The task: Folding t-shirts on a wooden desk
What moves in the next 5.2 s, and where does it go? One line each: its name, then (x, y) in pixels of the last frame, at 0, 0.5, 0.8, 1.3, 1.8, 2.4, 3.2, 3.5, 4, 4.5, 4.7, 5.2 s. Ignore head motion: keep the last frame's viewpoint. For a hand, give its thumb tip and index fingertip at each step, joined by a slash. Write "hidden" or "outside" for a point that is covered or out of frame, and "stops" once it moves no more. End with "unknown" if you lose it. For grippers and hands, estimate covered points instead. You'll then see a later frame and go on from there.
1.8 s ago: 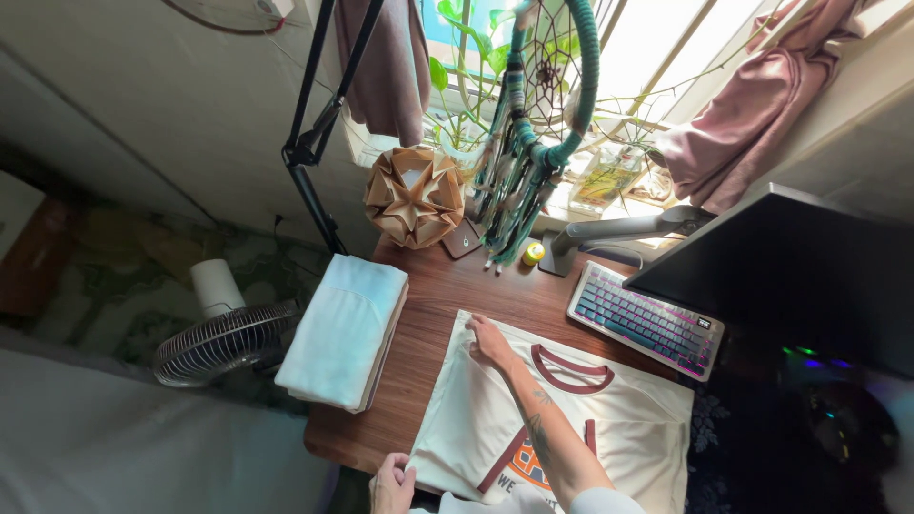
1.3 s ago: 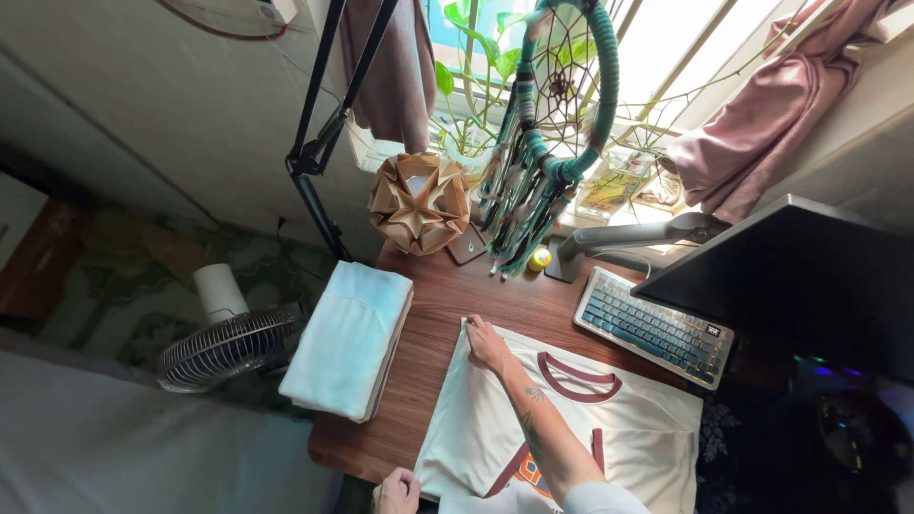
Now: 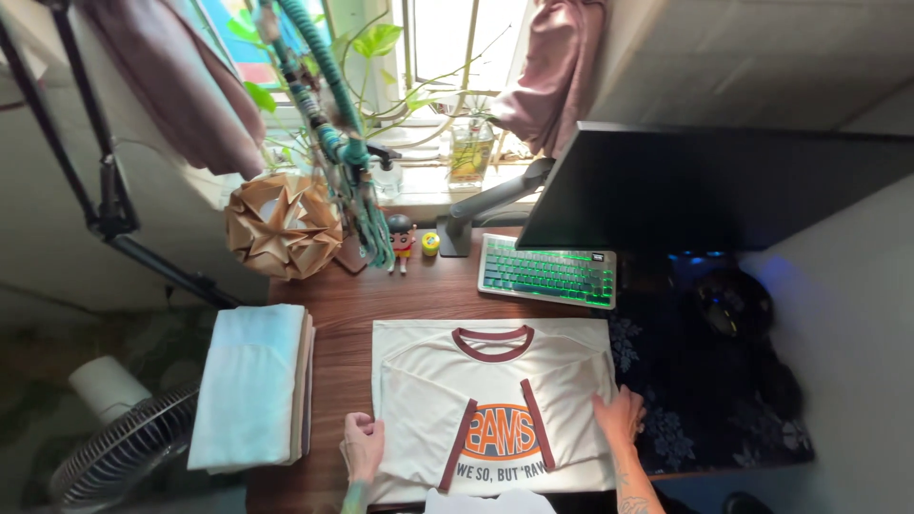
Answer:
cream t-shirt with maroon trim: (493, 411) (476, 412) (475, 413) (475, 413) (458, 414) (443, 414) stops
left hand: (379, 421)/(369, 420) (347, 424)/(347, 420) (431, 424)/(434, 411) (488, 426)/(490, 412) (489, 391)/(484, 382) (486, 384)/(478, 367) (485, 369)/(487, 346) (474, 356)/(477, 342) (473, 373)/(482, 345) (479, 387)/(492, 357) (477, 388)/(486, 354) (405, 417)/(393, 390)
right hand: (592, 394)/(621, 384) (580, 395)/(588, 396) (579, 401)/(595, 390) (575, 404)/(582, 385) (521, 406)/(524, 360) (483, 436)/(487, 389) (495, 485)/(495, 484) (490, 493)/(493, 493) (482, 480)/(491, 477) (506, 506)/(517, 491) (507, 510)/(506, 492) (479, 461)/(476, 449)

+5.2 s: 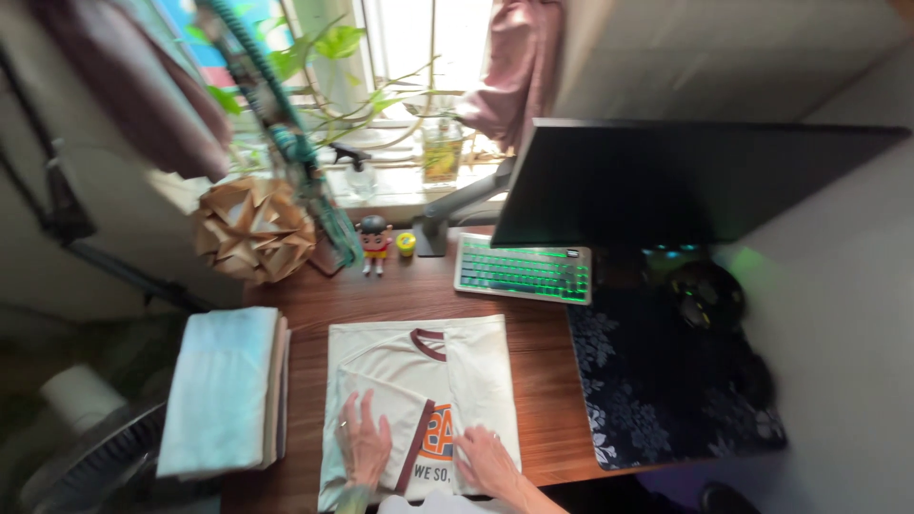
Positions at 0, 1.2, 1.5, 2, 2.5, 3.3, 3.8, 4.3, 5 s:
cream t-shirt with maroon trim: (420, 408) (446, 403) (452, 400) (453, 403) (454, 404) (455, 405) (459, 402) (458, 406) (459, 410)
left hand: (384, 417)/(372, 390) (408, 448)/(405, 427) (431, 474)/(435, 446) (447, 489)/(461, 468) (455, 491)/(469, 477) (447, 513)/(461, 492) (431, 463)/(444, 460) (447, 441)/(464, 410) (454, 426)/(469, 404)
right hand: (459, 459)/(456, 446) (381, 378)/(395, 369) (399, 362)/(405, 351) (441, 331)/(445, 335) (449, 328)/(448, 330) (422, 386)/(402, 356) (449, 463)/(453, 462) (463, 492)/(470, 499) (463, 487)/(465, 492)

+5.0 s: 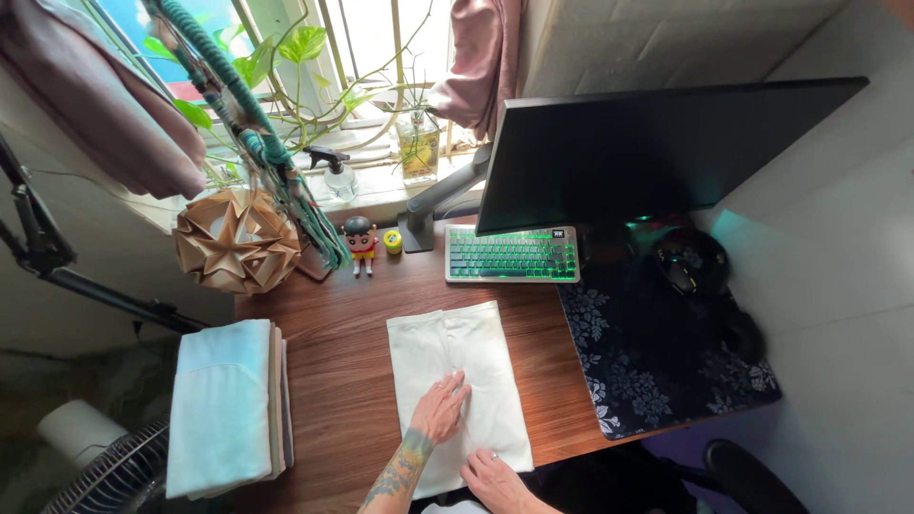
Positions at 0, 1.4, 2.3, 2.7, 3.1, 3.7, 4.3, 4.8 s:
left hand: (455, 412)/(468, 388) (421, 378)/(439, 391) (428, 386)/(413, 383) (406, 377)/(404, 381) (402, 375)/(399, 380) (400, 384)/(398, 391) (420, 465)/(412, 460) (410, 463)/(404, 463)
right hand: (470, 470)/(473, 474) (460, 374)/(466, 382) (464, 384)/(461, 375) (493, 382)/(503, 367) (495, 356)/(501, 352) (508, 357)/(511, 365) (517, 417)/(520, 421) (523, 415)/(521, 412)

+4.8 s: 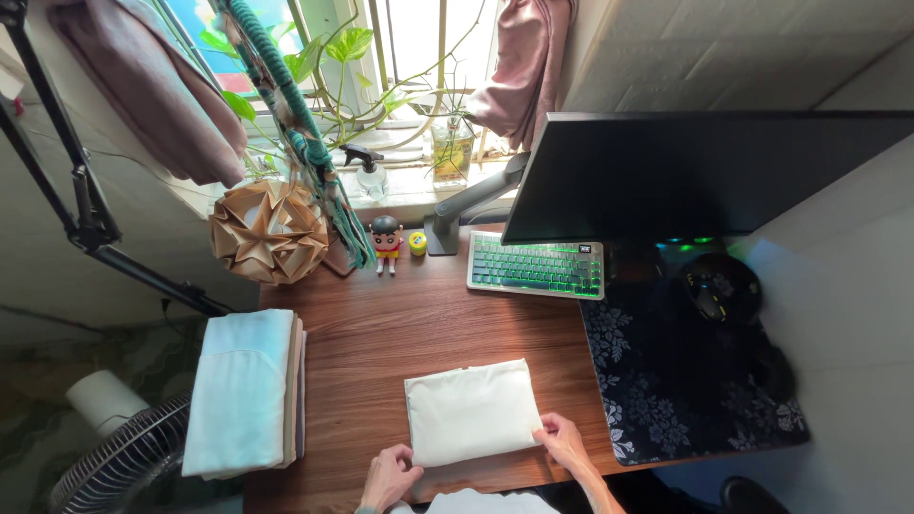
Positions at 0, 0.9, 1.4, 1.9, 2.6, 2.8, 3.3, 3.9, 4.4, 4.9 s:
cream t-shirt with maroon trim: (473, 413) (474, 413) (469, 412) (466, 413) (470, 414) (471, 414) (471, 424) (367, 397) (241, 399) (225, 398)
left hand: (418, 467)/(412, 466) (403, 382)/(409, 382) (449, 415)/(442, 382) (442, 423)/(426, 386) (419, 426)/(412, 399) (420, 423)/(406, 410) (420, 443)/(423, 447) (342, 454)/(348, 453) (235, 468)/(240, 470) (231, 460)/(228, 461)
right hand: (536, 430)/(533, 427) (446, 472)/(431, 459) (488, 402)/(500, 367) (494, 398)/(514, 362) (523, 401)/(529, 404) (525, 402)/(529, 411) (521, 397)/(524, 401) (395, 323)/(399, 325) (263, 310)/(260, 325) (261, 313)/(235, 324)

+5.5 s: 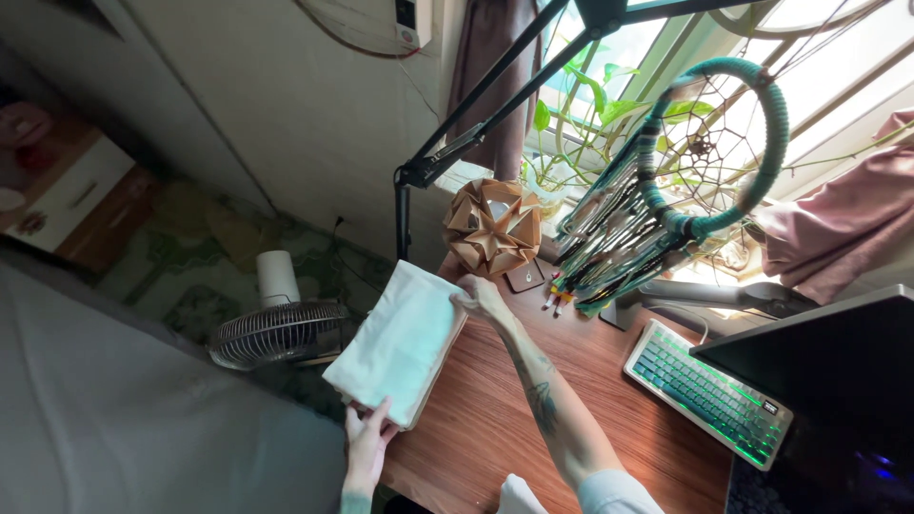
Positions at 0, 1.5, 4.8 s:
cream t-shirt with maroon trim: (396, 343) (417, 337) (417, 337)
left hand: (387, 399)/(368, 391) (463, 386)/(463, 330) outside
right hand: (452, 295)/(457, 284) (545, 417)/(544, 419) unknown

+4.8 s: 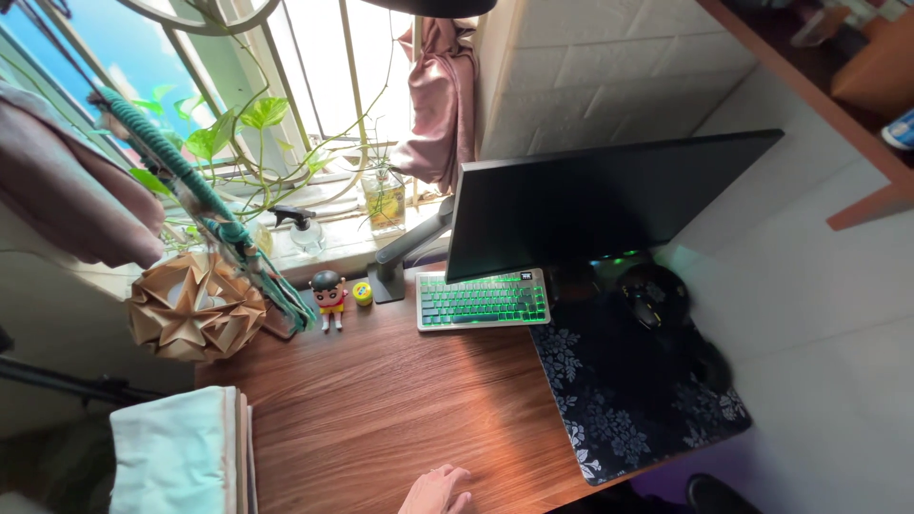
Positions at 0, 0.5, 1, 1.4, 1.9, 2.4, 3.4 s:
black t-shirt: hidden hidden (695, 405) (538, 376) (475, 443) (470, 457) (456, 471)
left hand: (469, 496)/(469, 476) (469, 490)/(470, 469) (461, 478)/(454, 442) (442, 435)/(387, 367) (432, 441)/(426, 402) (464, 470)/(459, 429) (427, 501)/(424, 492)

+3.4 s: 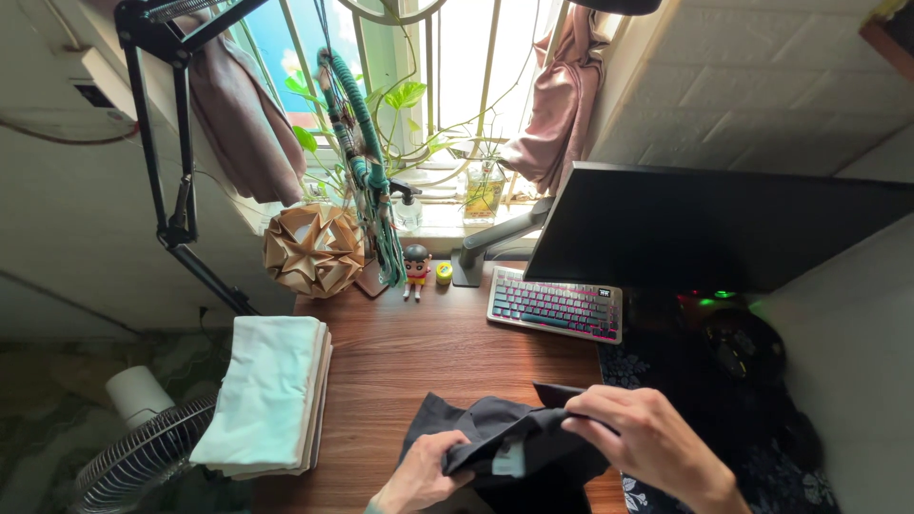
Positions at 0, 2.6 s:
black t-shirt: (507, 445) (680, 500)
left hand: (470, 470)/(469, 461) (298, 458)/(265, 463)

